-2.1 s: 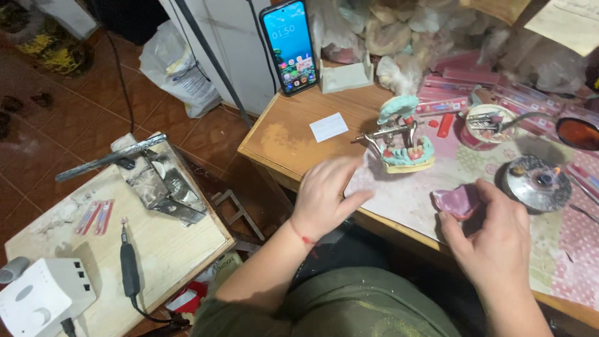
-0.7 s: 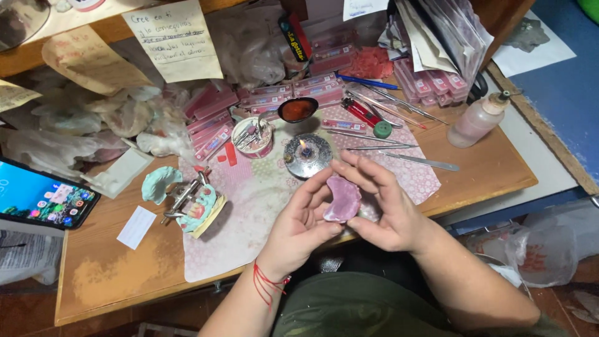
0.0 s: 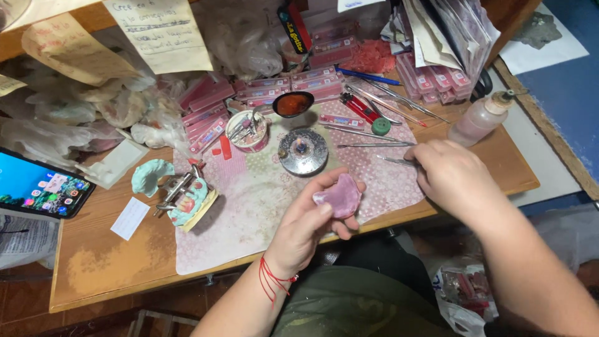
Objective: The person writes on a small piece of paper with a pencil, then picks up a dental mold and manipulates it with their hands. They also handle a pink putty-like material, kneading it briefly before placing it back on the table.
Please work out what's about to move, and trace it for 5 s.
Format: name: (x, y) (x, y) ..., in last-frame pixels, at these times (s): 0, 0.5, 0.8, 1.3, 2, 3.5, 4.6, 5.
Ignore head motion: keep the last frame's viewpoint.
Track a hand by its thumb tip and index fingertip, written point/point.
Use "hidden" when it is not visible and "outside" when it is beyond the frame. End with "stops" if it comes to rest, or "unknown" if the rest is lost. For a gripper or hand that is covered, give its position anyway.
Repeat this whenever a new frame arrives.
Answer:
pink wax denture: (340, 197) (403, 225) (524, 280) outside outside outside outside outside
flat metal scalpel: (408, 163) (457, 183) (570, 290) outside hidden hidden hidden hidden
left hand: (333, 208)/(345, 174) (410, 231)/(403, 226) (526, 289)/(518, 281) outside outside outside outside outside
right hand: (423, 172)/(410, 157) (472, 199)/(458, 183) (576, 303)/(558, 292) outside outside outside outside outside

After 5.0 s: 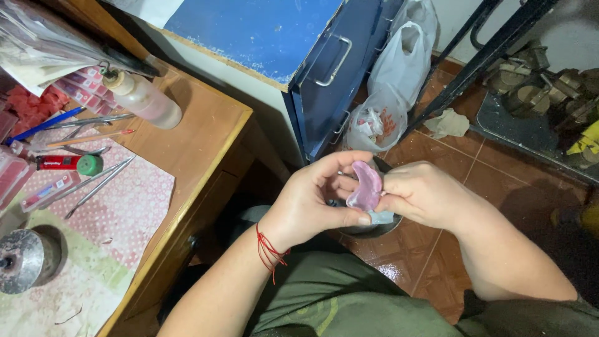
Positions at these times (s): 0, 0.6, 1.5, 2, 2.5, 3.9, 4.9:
pink wax denture: (366, 187) (354, 181) (355, 183) (358, 215) (355, 200) (347, 188) (341, 176)
flat metal scalpel: hidden (401, 163) hidden hidden hidden hidden (339, 148)
left hand: (369, 225)/(370, 160) (357, 217)/(355, 158) (374, 223)/(358, 161) (356, 200)/(376, 189) (351, 190)/(358, 171) (350, 181)/(351, 164) (336, 166)/(337, 152)
right hand: (374, 207)/(375, 202) (387, 175)/(413, 174) (369, 194)/(367, 185) (376, 225)/(362, 206) (375, 208)/(366, 161) (350, 220)/(382, 202) (362, 200)/(388, 193)

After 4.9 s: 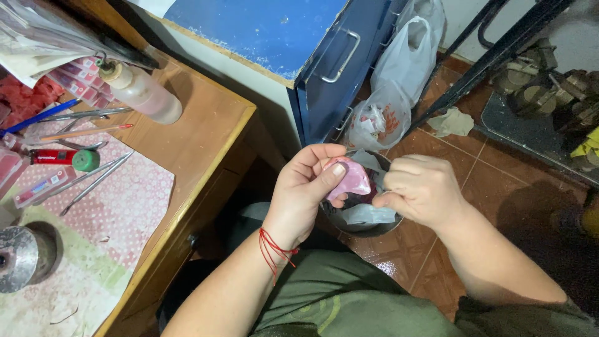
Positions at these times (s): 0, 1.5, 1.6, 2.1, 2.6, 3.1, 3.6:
pink wax denture: (348, 177) (127, 300) (85, 324) outside outside outside outside
flat metal scalpel: (354, 152) hidden hidden outside outside stops
thin metal wax spatula: (95, 184) (95, 184) (95, 184) (95, 184) (95, 184) (98, 180) outside
left hand: (343, 167)/(344, 152) (154, 304)/(139, 286) (109, 326)/(95, 311) outside/(26, 329) outside outside outside
right hand: (370, 203)/(396, 195) (215, 202)/(201, 206) (145, 233)/(130, 240) (105, 214)/(90, 216) (116, 183)/(102, 183) (141, 178)/(129, 180) outside

